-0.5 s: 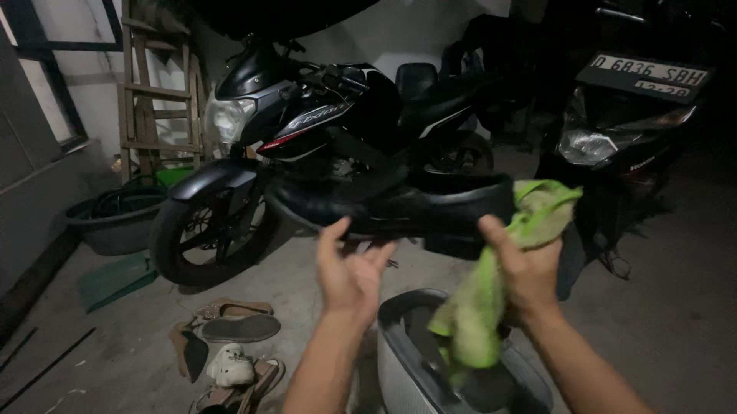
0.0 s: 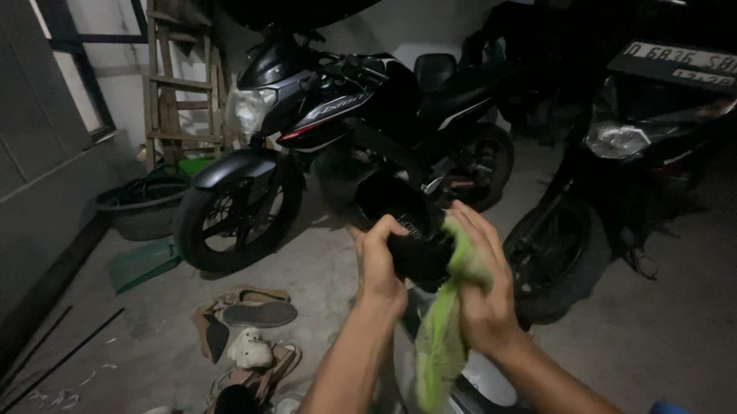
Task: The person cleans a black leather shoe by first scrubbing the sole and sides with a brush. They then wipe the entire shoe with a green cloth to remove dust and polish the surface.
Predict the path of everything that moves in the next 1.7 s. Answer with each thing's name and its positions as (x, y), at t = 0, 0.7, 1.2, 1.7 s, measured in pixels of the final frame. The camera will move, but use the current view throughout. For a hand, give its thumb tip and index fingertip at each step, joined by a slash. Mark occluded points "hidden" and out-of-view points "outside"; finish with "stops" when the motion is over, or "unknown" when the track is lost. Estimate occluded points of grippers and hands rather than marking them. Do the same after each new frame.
black leather shoe: (386, 216) (446, 232) (466, 271) (473, 291)
green cloth: (449, 305) (490, 276) (524, 274) (531, 257)
left hand: (399, 225)/(373, 193) (439, 272)/(411, 201) (452, 304)/(445, 207) (436, 317)/(464, 224)
right hand: (456, 254)/(455, 211) (489, 232)/(498, 185) (524, 199)/(555, 151) (520, 210)/(528, 171)

